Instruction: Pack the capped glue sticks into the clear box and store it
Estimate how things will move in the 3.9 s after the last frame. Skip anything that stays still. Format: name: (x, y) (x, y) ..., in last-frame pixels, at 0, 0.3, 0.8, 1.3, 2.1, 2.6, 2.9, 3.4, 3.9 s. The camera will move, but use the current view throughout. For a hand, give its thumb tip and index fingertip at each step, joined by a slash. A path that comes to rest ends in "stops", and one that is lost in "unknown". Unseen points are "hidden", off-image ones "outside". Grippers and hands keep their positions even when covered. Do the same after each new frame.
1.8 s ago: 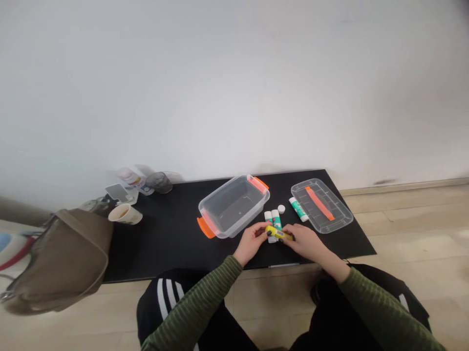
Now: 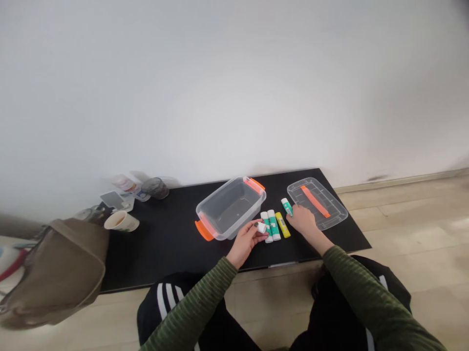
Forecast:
clear plastic box with orange latches: (231, 208) (231, 208) (231, 208) (231, 208) (231, 208) (231, 208) (231, 208) (236, 206) (224, 222)
white glue stick cap: (262, 227) (258, 224) (254, 223) (260, 226) (259, 228) (262, 233) (267, 219) (270, 209) (237, 211)
green and white glue stick: (288, 208) (275, 216) (268, 229) (270, 228) (271, 230) (272, 244) (275, 230) (273, 224) (222, 233)
left hand: (260, 224)/(263, 221) (255, 222)/(259, 220) (252, 221)/(255, 220) (256, 224)/(258, 221) (257, 228)/(259, 221) (262, 228)/(264, 223) (250, 248)/(250, 236) (210, 213)/(209, 208) (195, 233)/(195, 218)
right hand: (290, 214)/(293, 213) (280, 223)/(280, 218) (276, 235)/(273, 227) (280, 232)/(273, 223) (279, 237)/(276, 228) (269, 243)/(269, 246) (275, 226)/(274, 230) (279, 218)/(274, 218) (237, 227)/(237, 219)

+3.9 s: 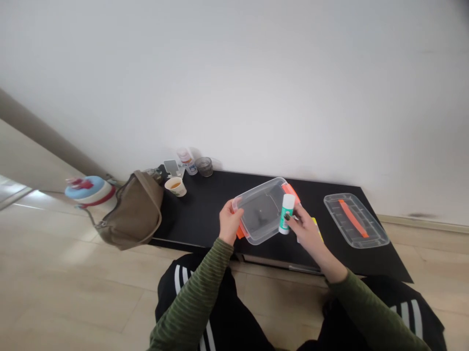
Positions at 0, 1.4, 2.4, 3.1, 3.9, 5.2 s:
clear plastic box with orange latches: (265, 211) (265, 212) (270, 217) (272, 222) stops
yellow glue stick: (315, 223) hidden (330, 219) (260, 221) (264, 226) (265, 225)
yellow glue stick cap: hidden hidden (331, 210) (257, 215) (260, 216) (261, 217)
white glue stick cap: (289, 202) (243, 213) (248, 215) stops
green and white glue stick: (286, 214) (249, 224) (253, 226) stops
green and white glue stick: (310, 226) (310, 226) (310, 226) (310, 226) (313, 229) (305, 214)
left hand: (242, 212)/(242, 199) (241, 216)/(239, 204) (245, 218)/(244, 207) (250, 222)/(251, 209) stops
right hand: (286, 216)/(283, 210) (317, 224)/(312, 220) (328, 228)/(332, 224) (260, 223)/(264, 217) (317, 230)/(317, 229) (300, 221)/(305, 215)

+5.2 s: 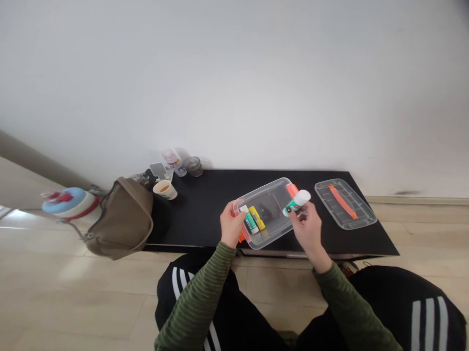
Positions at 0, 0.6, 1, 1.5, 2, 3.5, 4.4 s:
clear plastic box with orange latches: (267, 213) (272, 213) (272, 213) (271, 213) (272, 213) (287, 214) (290, 210)
yellow glue stick: (257, 218) (258, 218) (257, 219) (257, 218) (257, 218) (271, 218) (279, 217)
yellow glue stick cap: (253, 211) (253, 209) (253, 210) (253, 211) (253, 210) (269, 208) (276, 208)
white glue stick cap: (244, 211) (245, 209) (245, 210) (245, 210) (245, 209) (261, 206) (267, 206)
green and white glue stick: (250, 220) (251, 220) (250, 221) (249, 220) (250, 219) (264, 218) (270, 217)
green and white glue stick: (296, 203) (263, 210) (263, 214) (262, 214) (262, 214) (277, 214) (289, 212)
green and white glue stick: (296, 217) (296, 217) (296, 217) (296, 217) (294, 212) (284, 212) (303, 209)
left hand: (244, 214)/(244, 202) (245, 216)/(246, 203) (245, 216)/(246, 203) (245, 215)/(245, 202) (245, 215)/(245, 202) (261, 209)/(263, 198) (265, 204)/(266, 193)
right hand: (291, 210)/(296, 204) (266, 216)/(268, 212) (267, 216)/(268, 216) (315, 212)/(313, 211) (292, 216)/(297, 214) (285, 214)/(288, 213) (336, 222)/(339, 222)

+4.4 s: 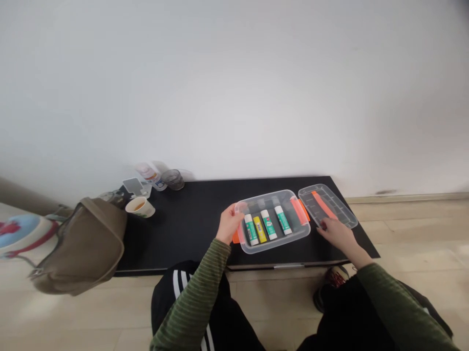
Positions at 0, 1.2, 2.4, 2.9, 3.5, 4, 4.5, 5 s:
clear lid with orange handle: (327, 207) hidden (277, 219) stops
green and white glue stick: (269, 224) (279, 226) (279, 228) stops
left hand: (245, 217)/(247, 205) (251, 211)/(252, 202) (251, 207)/(251, 204) (248, 208)/(244, 203) (250, 220)/(247, 213) (250, 218)/(248, 211) (247, 218)/(239, 208) (246, 218)/(237, 208)

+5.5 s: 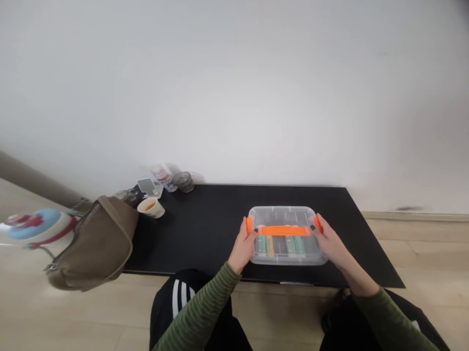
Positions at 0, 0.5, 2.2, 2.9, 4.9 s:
clear plastic box with orange latches: (286, 238) (287, 238) (284, 243) (278, 262) (267, 299)
clear lid with orange handle: (286, 232) (286, 232) (284, 236) (277, 254) (267, 292)
yellow glue stick: (270, 246) (270, 246) (272, 252) (266, 275) hidden
green and white glue stick: (262, 245) (263, 244) (263, 252) (257, 276) hidden
green and white glue stick: (290, 245) (291, 244) (292, 249) (288, 268) hidden
green and white glue stick: (298, 245) (299, 245) (301, 248) (296, 266) hidden
white drawer with metal handle: (295, 284) (295, 284) (305, 304) (314, 334) outside
left hand: (256, 228)/(247, 215) (257, 228)/(247, 216) (259, 238)/(256, 231) (250, 262)/(247, 250) (248, 322)/(246, 301)
right hand: (311, 225)/(313, 214) (335, 246)/(335, 232) (290, 321)/(294, 324) (300, 350)/(289, 333) (288, 283)/(287, 268)

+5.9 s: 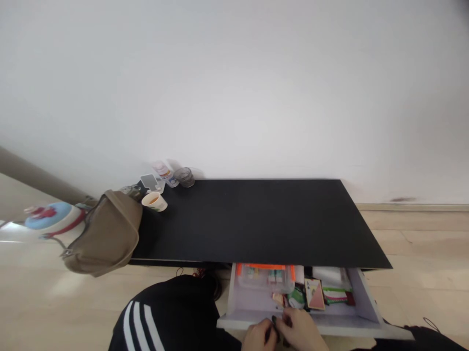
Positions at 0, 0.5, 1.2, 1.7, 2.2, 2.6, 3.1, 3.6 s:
white drawer with metal handle: (304, 319) (297, 279) (294, 270) stops
left hand: (270, 330)/(276, 338) (271, 285)/(276, 290) (274, 281)/(274, 267) (281, 346)/(276, 350) (234, 344)/(250, 307) (260, 270)/(259, 235) (265, 281)/(272, 260) (265, 286)/(273, 260)
right hand: (278, 320)/(281, 330) (281, 283)/(278, 285) (284, 286)/(275, 270) (292, 343)/(284, 331) outside (311, 270)/(305, 236) (289, 278)/(287, 279) (290, 270)/(297, 273)

